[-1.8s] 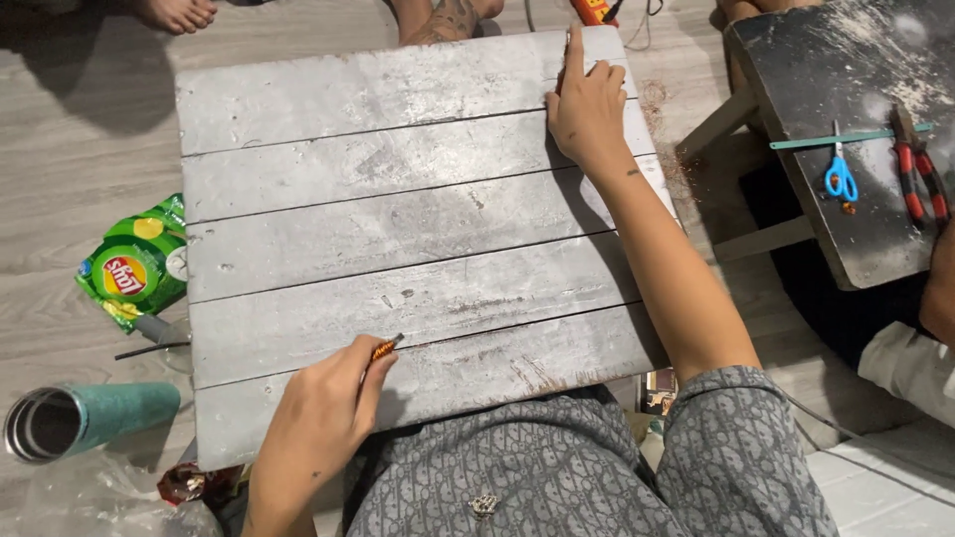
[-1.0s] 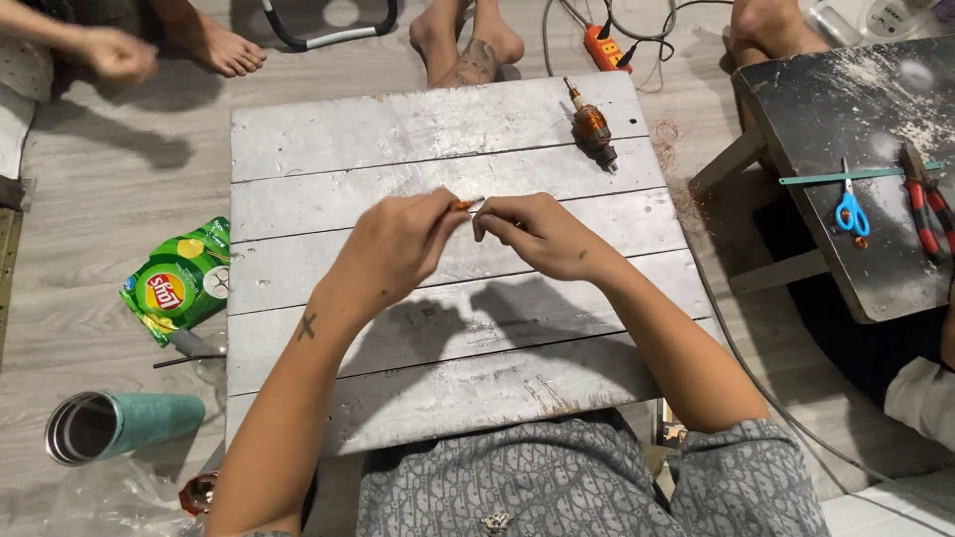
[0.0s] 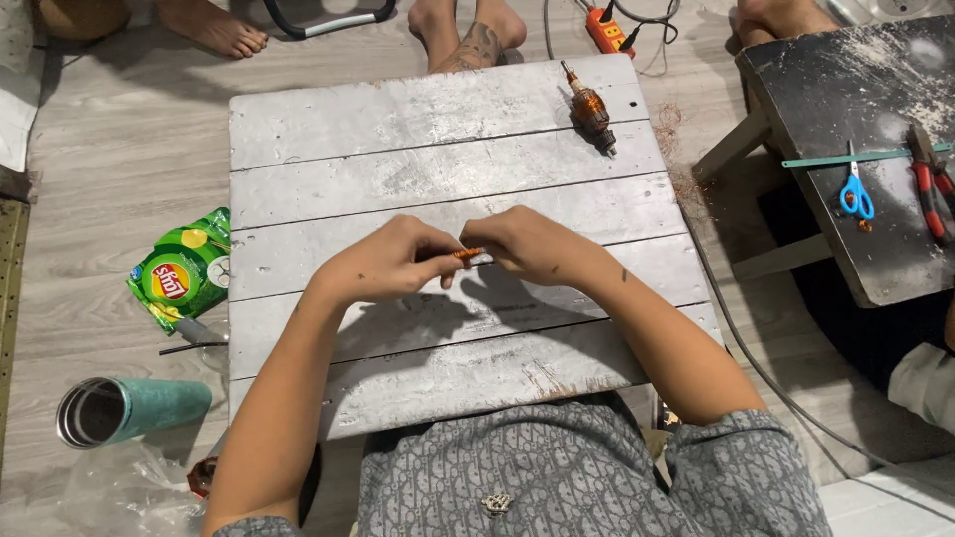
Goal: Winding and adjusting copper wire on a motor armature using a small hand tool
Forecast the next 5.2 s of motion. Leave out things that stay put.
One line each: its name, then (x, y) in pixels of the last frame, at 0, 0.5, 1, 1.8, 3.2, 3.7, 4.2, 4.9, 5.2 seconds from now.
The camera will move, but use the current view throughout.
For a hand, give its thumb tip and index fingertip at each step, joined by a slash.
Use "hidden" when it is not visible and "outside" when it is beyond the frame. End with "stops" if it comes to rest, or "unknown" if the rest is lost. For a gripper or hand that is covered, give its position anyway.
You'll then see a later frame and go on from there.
thin winding tool wrapped in copper wire: (463, 255) (447, 211) (433, 184) (400, 170) (417, 182) (428, 191) (410, 175) (387, 165) (352, 151)
left hand: (449, 260)/(457, 278) (440, 222)/(442, 237) (445, 186)/(445, 207) (420, 168)/(425, 180) (436, 183)/(438, 196) (447, 190)/(449, 204) (428, 176)/(434, 191) (409, 167)/(414, 179) (373, 149)/(382, 162)
right hand: (487, 238)/(453, 235) (490, 224)/(465, 216) (472, 218)/(457, 207) (485, 191)/(479, 184) (483, 210)/(470, 211) (494, 209)/(483, 213) (498, 209)/(484, 215) (500, 206)/(493, 203) (502, 193)/(497, 203)

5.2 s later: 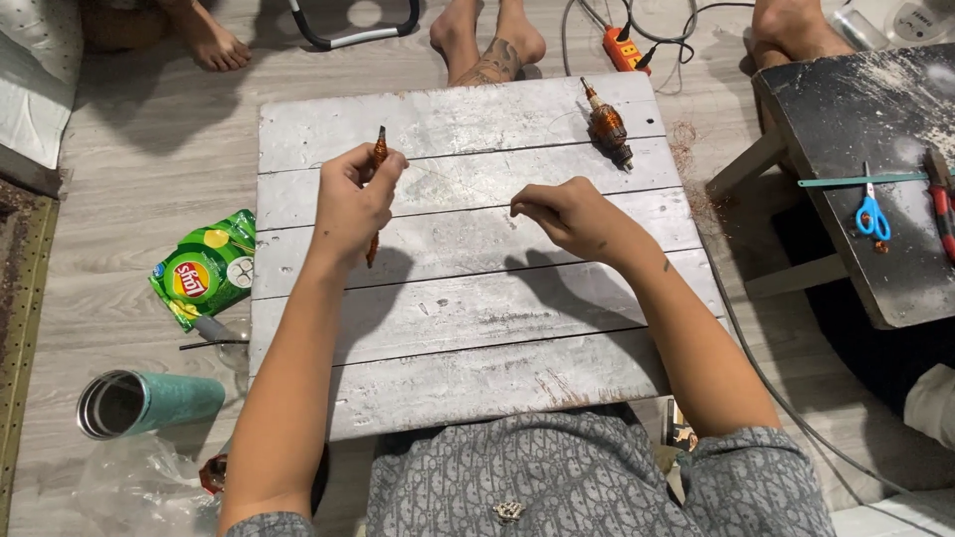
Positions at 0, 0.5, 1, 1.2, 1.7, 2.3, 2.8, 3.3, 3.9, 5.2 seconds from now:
thin winding tool wrapped in copper wire: (378, 157) (399, 164) (457, 202) (470, 216) (477, 233) (477, 257) (476, 283) (474, 286) (491, 280) (462, 248)
left hand: (398, 155)/(406, 168) (398, 165)/(418, 186) (462, 205)/(465, 218) (470, 221)/(474, 237) (475, 237)/(473, 256) (475, 268)/(476, 283) (468, 290)/(467, 305) (468, 293)/(463, 312) (488, 286)/(488, 299) (456, 261)/(460, 275)
right hand: (520, 202)/(515, 211) (539, 200)/(533, 209) (491, 221)/(484, 236) (492, 228)/(486, 249) (501, 241)/(489, 244) (501, 243)/(477, 245) (498, 246)/(471, 241) (489, 254)/(470, 255) (505, 246)/(486, 250) (492, 255)/(480, 254)

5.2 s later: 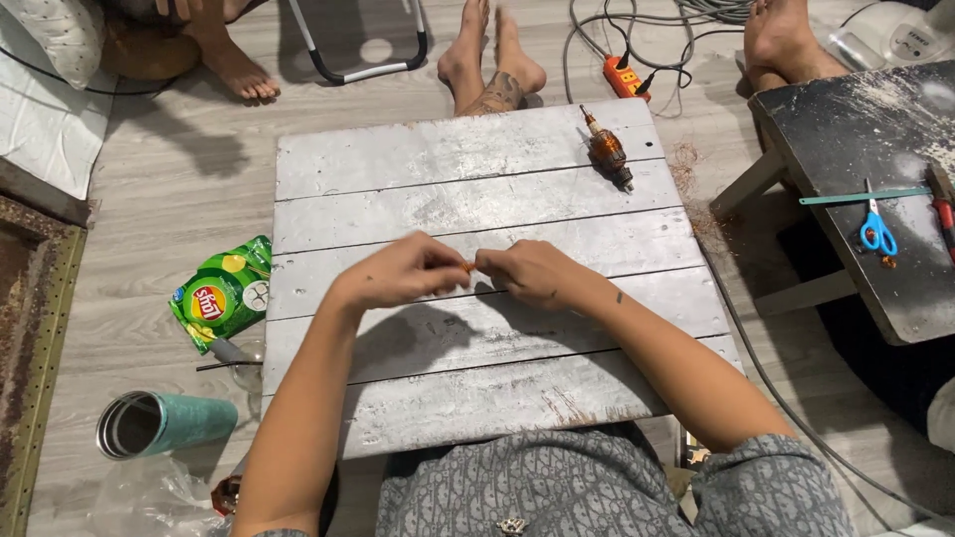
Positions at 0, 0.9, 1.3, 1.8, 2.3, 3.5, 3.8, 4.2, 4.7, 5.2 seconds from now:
thin winding tool wrapped in copper wire: (467, 267) (496, 305) (442, 227) (480, 265) (484, 272) (463, 248) (488, 288) (465, 254) (465, 226) (457, 225)
left hand: (462, 279)/(466, 293) (499, 319)/(485, 328) (443, 239)/(440, 260) (478, 277)/(482, 293) (489, 278)/(483, 294) (462, 259)/(460, 275) (490, 296)/(482, 312) (466, 267)/(461, 280) (467, 233)/(465, 255) (460, 233)/(462, 246)
right hand: (497, 274)/(486, 273) (498, 253)/(489, 258) (500, 265)/(476, 254) (512, 244)/(482, 239) (515, 230)/(493, 228) (494, 273)/(485, 275) (496, 274)/(485, 278) (494, 271)/(483, 270) (495, 249)/(480, 237) (616, 188)/(591, 148)

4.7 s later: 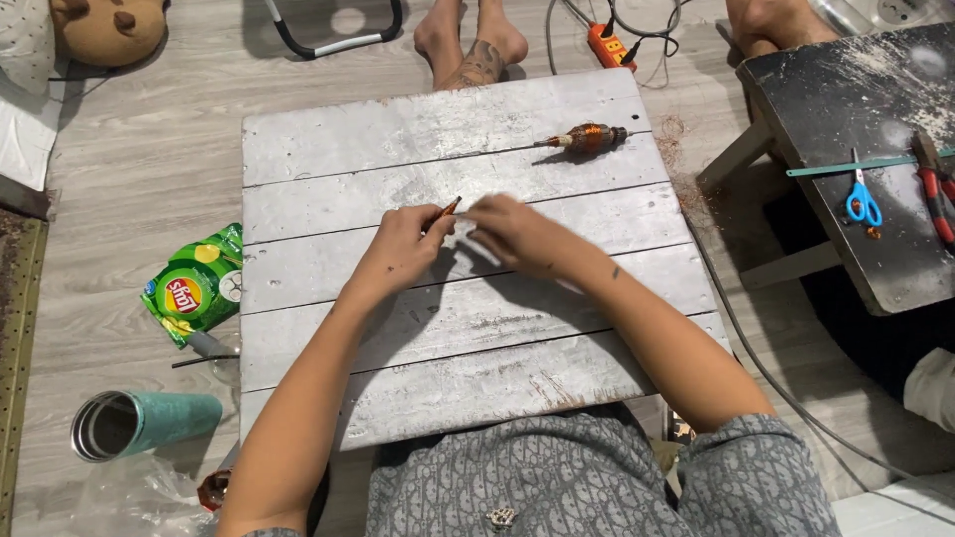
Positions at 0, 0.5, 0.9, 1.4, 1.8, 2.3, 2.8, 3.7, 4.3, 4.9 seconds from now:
thin winding tool wrapped in copper wire: (445, 210) (436, 209) (423, 196) (423, 196) (407, 192) (442, 261) (476, 332) (492, 300) (479, 281) (477, 285)
copper-wound motor armature: (588, 139) (586, 142) (585, 141) (588, 135) (623, 125) (591, 133) (568, 143) (555, 157) stops
left hand: (447, 218)/(446, 240) (440, 217)/(442, 231) (429, 205)/(430, 221) (426, 206)/(429, 217) (407, 203)/(408, 211) (448, 261)/(426, 281) (539, 355)/(508, 330) (497, 298)/(479, 323) (477, 284)/(462, 305) (472, 294)/(467, 313)
right hand: (477, 233)/(461, 221) (601, 164)/(575, 124) (595, 160)/(577, 130) (616, 140)/(572, 99) (642, 119)/(588, 78) (605, 132)/(606, 98) (565, 154)/(600, 110) (517, 278)/(499, 287) (493, 249)/(488, 253) (480, 242)/(478, 247)

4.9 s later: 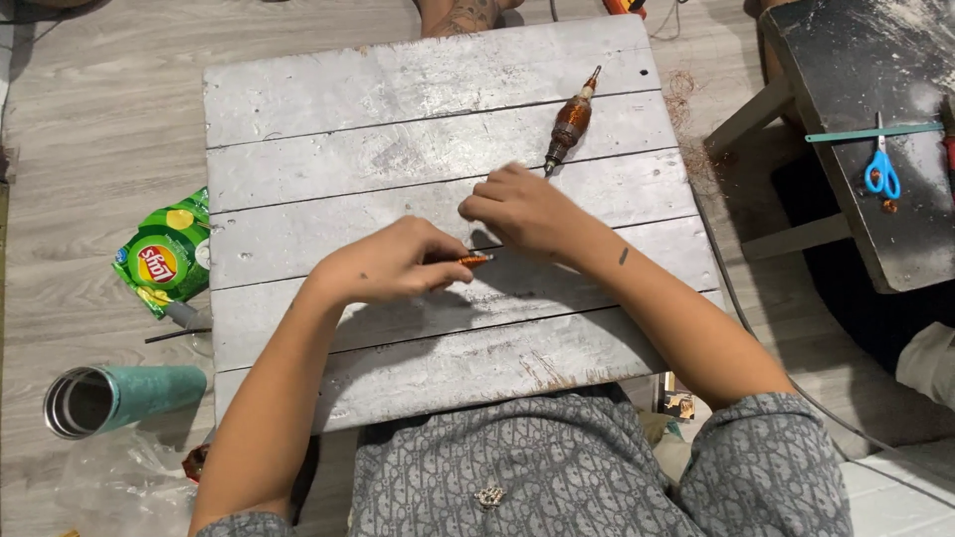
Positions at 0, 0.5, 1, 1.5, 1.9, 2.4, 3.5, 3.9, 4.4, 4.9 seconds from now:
thin winding tool wrapped in copper wire: (469, 260) (458, 245) (447, 217) (454, 203) (440, 189) (454, 205) (425, 194) (454, 186) (466, 229) (450, 207)
copper-wound motor armature: (571, 121) (571, 121) (571, 121) (571, 121) (545, 114) (559, 117) stops
left hand: (463, 270)/(458, 290) (453, 254)/(446, 278) (448, 226)/(448, 238) (449, 209)/(447, 233) (444, 199)/(440, 224) (452, 209)/(452, 231) (443, 183)/(434, 231) (470, 180)/(451, 230) (470, 240)/(457, 257) (460, 209)/(451, 242)
right hand: (472, 210)/(470, 216) (476, 231)/(458, 229) (469, 214)/(466, 218) (497, 193)/(484, 179) (548, 135)/(537, 88) (478, 173)/(469, 174) (474, 208)/(473, 200) (478, 216)/(474, 209) (478, 223)/(476, 214) (478, 230)/(449, 209)

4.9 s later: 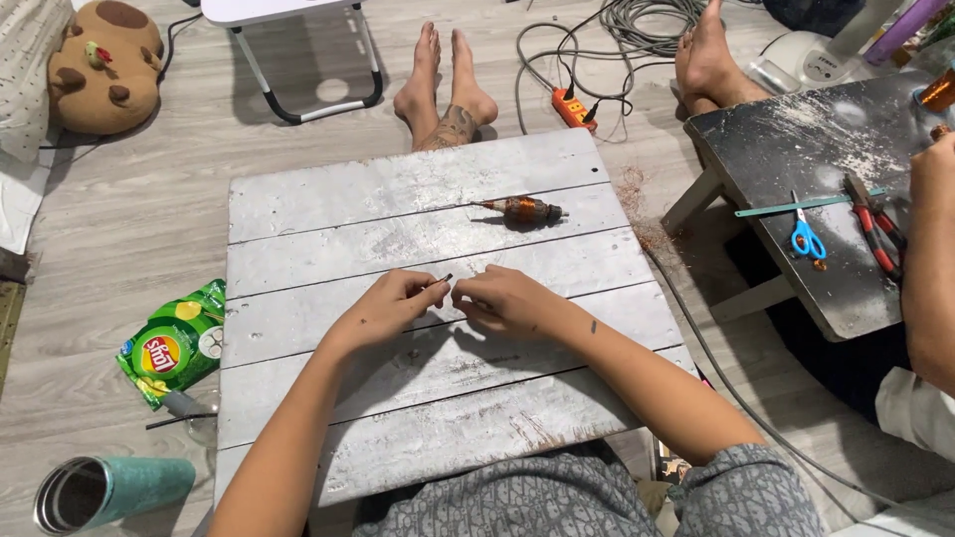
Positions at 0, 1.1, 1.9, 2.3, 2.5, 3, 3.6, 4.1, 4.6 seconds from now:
thin winding tool wrapped in copper wire: (437, 283) (441, 278) (444, 282) (450, 281) (455, 281) (446, 274) (409, 256) (432, 282) (444, 354)
copper-wound motor armature: (522, 210) (522, 210) (522, 210) (522, 210) (518, 209) (522, 206) (532, 215) (539, 200) (529, 199)
left hand: (446, 285)/(439, 313) (447, 284)/(439, 307) (445, 288)/(447, 300) (454, 281)/(444, 311) (459, 282)/(447, 310) (453, 274)/(443, 298) (414, 257)/(403, 284) (437, 286)/(419, 304) (493, 346)/(476, 345)
right hand: (462, 303)/(437, 286) (461, 291)/(464, 289) (461, 288)/(466, 287) (488, 255)/(485, 252) (524, 231)/(511, 192) (522, 221)/(516, 183) (547, 203)/(528, 188) (538, 210)/(535, 190) (526, 207)/(539, 184)

